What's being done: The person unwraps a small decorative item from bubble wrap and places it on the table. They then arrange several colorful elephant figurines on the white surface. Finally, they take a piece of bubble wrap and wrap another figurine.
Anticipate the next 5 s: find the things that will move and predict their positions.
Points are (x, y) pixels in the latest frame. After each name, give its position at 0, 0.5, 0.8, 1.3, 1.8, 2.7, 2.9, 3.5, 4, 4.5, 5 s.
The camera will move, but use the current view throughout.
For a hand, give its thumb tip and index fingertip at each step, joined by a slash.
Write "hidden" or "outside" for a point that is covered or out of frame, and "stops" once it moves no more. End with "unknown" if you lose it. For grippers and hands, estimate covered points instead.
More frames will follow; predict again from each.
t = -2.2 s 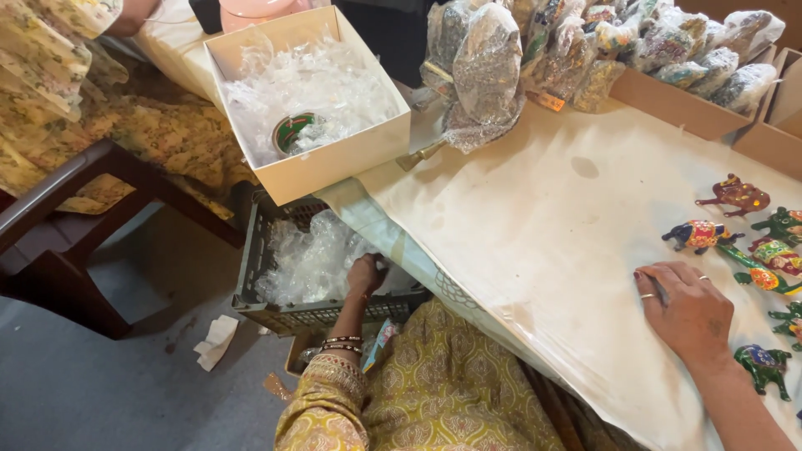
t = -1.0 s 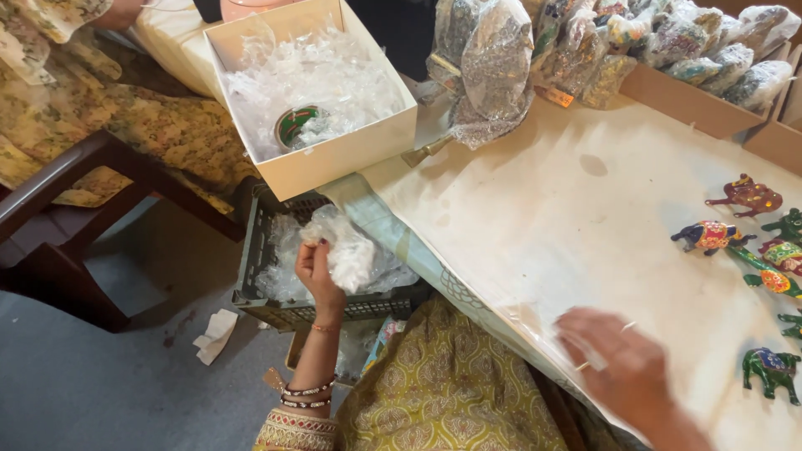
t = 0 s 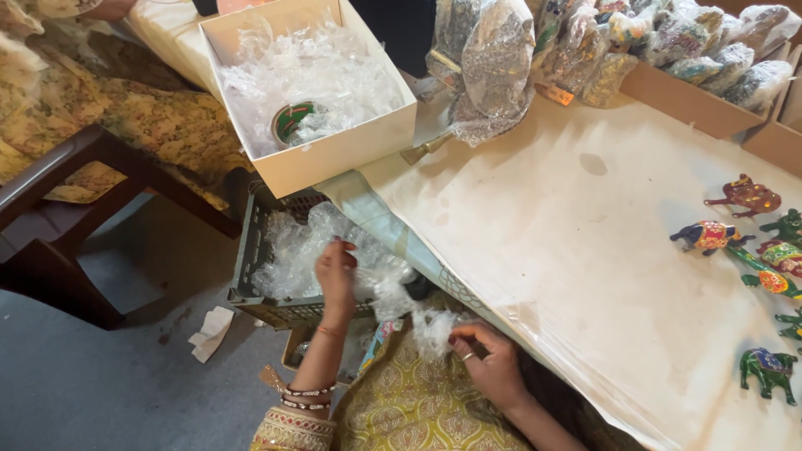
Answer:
small clear bubble wrap sheet: (424, 323) (433, 354) (481, 375) (532, 343) (517, 347) (542, 338) (539, 335) (618, 309) (667, 257) (646, 253) (651, 256)
left hand: (336, 240)/(353, 251) (290, 234)/(309, 239) (278, 232)/(297, 237) (392, 276)/(392, 274) (479, 401)/(485, 376) (349, 258)/(338, 239) (367, 268)/(355, 250) (500, 322)/(521, 302) (668, 265)/(676, 246) (645, 230)/(654, 206) (639, 255)/(624, 252)
right hand: (454, 339)/(456, 330) (462, 384)/(461, 376) (523, 392)/(524, 382) (577, 366)/(580, 357) (552, 374)/(558, 361) (576, 356)/(577, 349) (571, 355)/(569, 348) (662, 329)/(652, 317) (701, 267)/(685, 262) (658, 285)/(677, 259) (643, 276)/(680, 257)

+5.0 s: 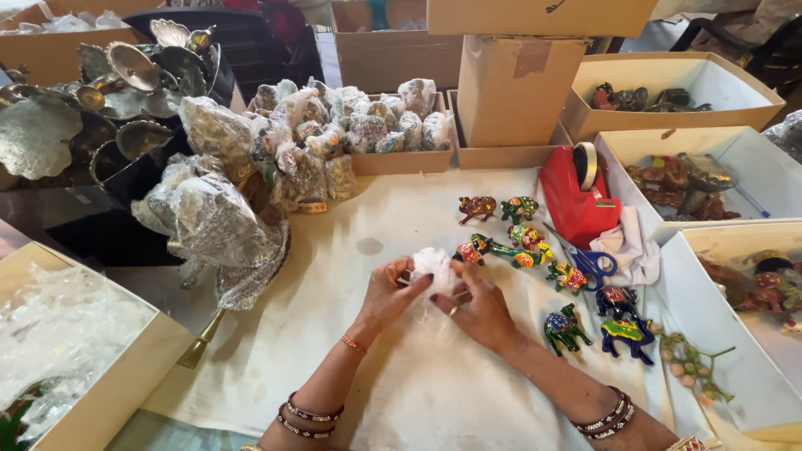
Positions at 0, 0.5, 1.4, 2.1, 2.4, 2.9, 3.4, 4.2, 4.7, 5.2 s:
small clear bubble wrap sheet: (432, 276) (418, 266) (405, 268) (396, 288) (425, 302) (438, 298) (431, 302) (432, 308) (451, 292) (432, 283)
left hand: (428, 279)/(417, 284) (371, 259)/(365, 252) (393, 259)/(404, 260) (406, 277)/(417, 268) (422, 284)/(430, 286) (406, 282)/(409, 272) outside outside (465, 298)/(454, 245) (430, 264)/(439, 270)
right hand: (436, 297)/(448, 264) (458, 277)/(455, 265) (464, 273)/(460, 274) (449, 280)/(449, 282) (451, 280)/(454, 266) (459, 293)/(454, 275) (452, 294)/(450, 279) (452, 298)/(447, 286) (464, 284)/(464, 266) (442, 292)/(453, 273)

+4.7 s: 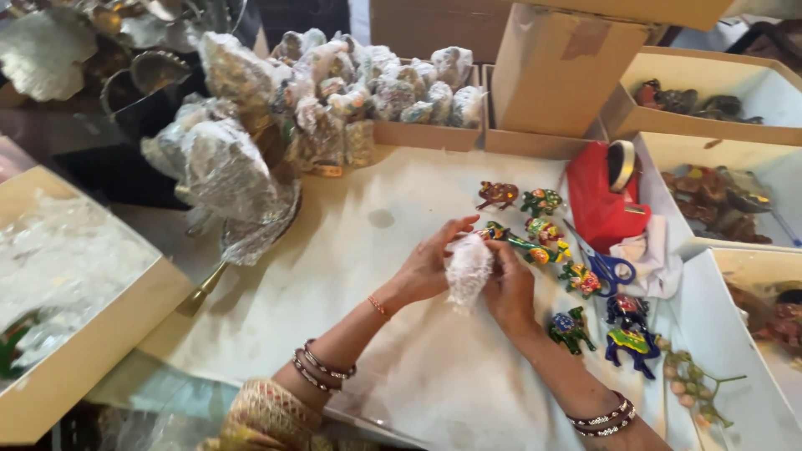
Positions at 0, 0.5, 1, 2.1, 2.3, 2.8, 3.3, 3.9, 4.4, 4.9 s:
small clear bubble wrap sheet: (467, 269) (448, 258) (457, 264) (440, 261) (442, 258) (441, 273) (439, 257) (455, 244) (447, 249) (462, 268)
left hand: (482, 277)/(478, 222) (447, 239)/(455, 246) (447, 257)/(448, 242) (434, 231)/(444, 253) (438, 236)/(450, 254) (449, 262)/(452, 249) (427, 223)/(435, 235) (421, 218)/(431, 216) (439, 237)/(442, 234) (445, 237)/(441, 255)
right hand: (481, 264)/(483, 245) (458, 268)/(472, 250) (484, 255)/(478, 258) (473, 265)/(469, 255) (468, 262)/(474, 248) (461, 268)/(466, 267) (473, 261)/(470, 267) (501, 244)/(493, 255) (473, 254)/(484, 241) (488, 267)/(479, 264)

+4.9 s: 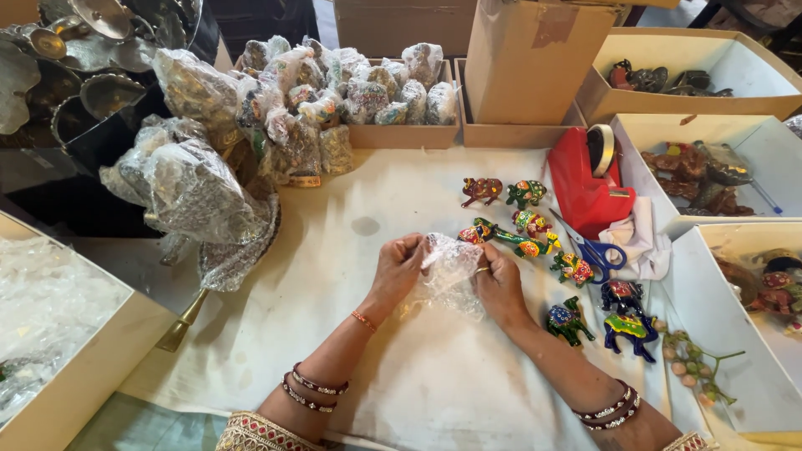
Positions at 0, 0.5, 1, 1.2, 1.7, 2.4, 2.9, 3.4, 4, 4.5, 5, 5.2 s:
small clear bubble wrap sheet: (450, 269) (449, 269) (446, 275) (431, 269) (437, 263) (437, 266) (427, 276) (422, 282) (439, 285) (433, 292) stops
navy elephant figurine with red saddle: (476, 233) (476, 233) (476, 233) (476, 233) (476, 233) (476, 233) (487, 231) (453, 264) (471, 249) (452, 264) (445, 268) (446, 268)
left hand: (429, 240)/(428, 258) (405, 224)/(414, 227) (445, 263)/(447, 249) (417, 247)/(424, 242) (394, 218)/(409, 220) (433, 250)/(418, 215) (418, 232)/(419, 238) (405, 230)/(402, 216) (439, 275)/(436, 264) (438, 288)/(440, 227) (417, 246)/(392, 211) (426, 250)/(415, 234)
right hand: (475, 265)/(466, 263) (481, 256)/(474, 259) (460, 261)/(468, 271) (453, 265)/(463, 275) (476, 247)/(470, 258) (495, 236)/(499, 210) (482, 241)/(496, 220) (459, 270)/(463, 248) (471, 253)/(482, 236) (456, 262)/(455, 246) (451, 271)/(445, 248) (453, 273)/(445, 248)

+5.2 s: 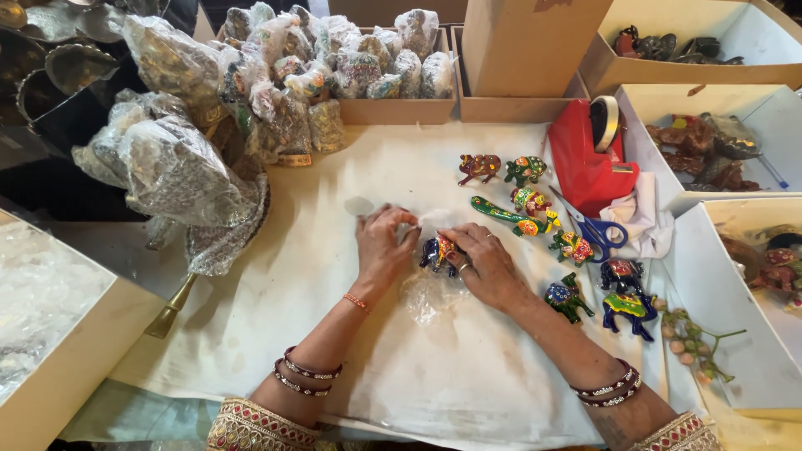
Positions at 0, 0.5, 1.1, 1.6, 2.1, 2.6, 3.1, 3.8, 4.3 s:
small clear bubble wrap sheet: (427, 273) (450, 271) (454, 262) (454, 262) (442, 262) (453, 261) (446, 258) (454, 263) (443, 251)
navy elephant figurine with red saddle: (441, 252) (451, 257) (452, 257) (454, 252) (450, 252) (459, 250) (449, 255) (444, 251) (442, 248)
left hand: (421, 232)/(410, 216) (445, 251)/(449, 242) (435, 261)/(455, 221) (433, 265)/(439, 263) (431, 300)/(420, 278) (439, 256)/(442, 249) (437, 237)/(435, 224) (448, 257)/(447, 242) (444, 257)/(437, 235)
right hand: (449, 256)/(440, 230) (461, 254)/(468, 223) (479, 249)/(468, 238) (471, 237)/(469, 231) (452, 252)/(451, 236) (454, 251)/(451, 236) (446, 255)/(447, 238) (459, 246)/(454, 240) (456, 248)/(454, 241)

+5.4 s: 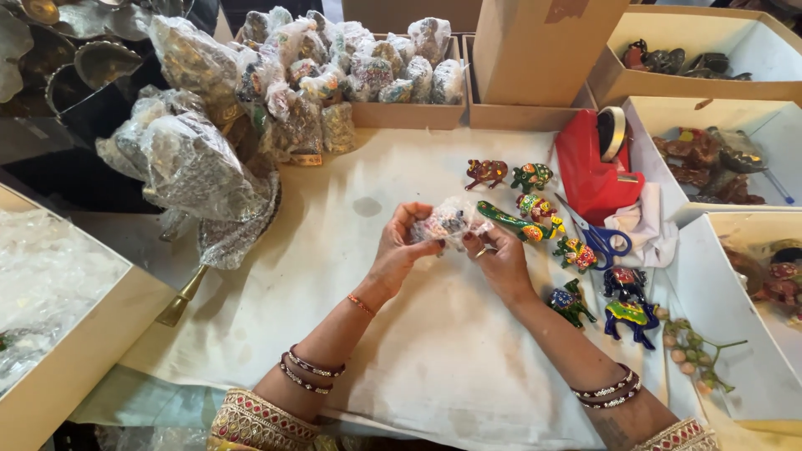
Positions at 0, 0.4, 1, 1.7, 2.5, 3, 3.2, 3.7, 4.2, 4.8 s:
small clear bubble wrap sheet: (451, 225) (458, 234) (439, 228) (451, 240) (458, 236) (457, 239) (458, 237) (464, 226) (457, 230) (454, 247)
navy elephant figurine with red saddle: (450, 224) (454, 230) (439, 224) (451, 235) (459, 232) (458, 234) (460, 233) (465, 224) (458, 230) (456, 240)
left hand: (441, 244)/(431, 210) (454, 256)/(456, 222) (448, 245)/(442, 218) (457, 260)/(452, 223) (442, 233)/(441, 232) (446, 233)/(452, 226) (443, 234)/(444, 228) (456, 239)/(444, 217) (455, 243)/(452, 236) (448, 239)/(448, 235)
right hand: (465, 237)/(463, 234) (473, 237)/(479, 232) (466, 250)/(457, 230) (459, 243)/(464, 214) (472, 231)/(473, 215) (471, 236)/(471, 217) (470, 235)/(471, 216) (473, 232)/(477, 213) (461, 248)/(464, 226) (457, 245)/(462, 227)

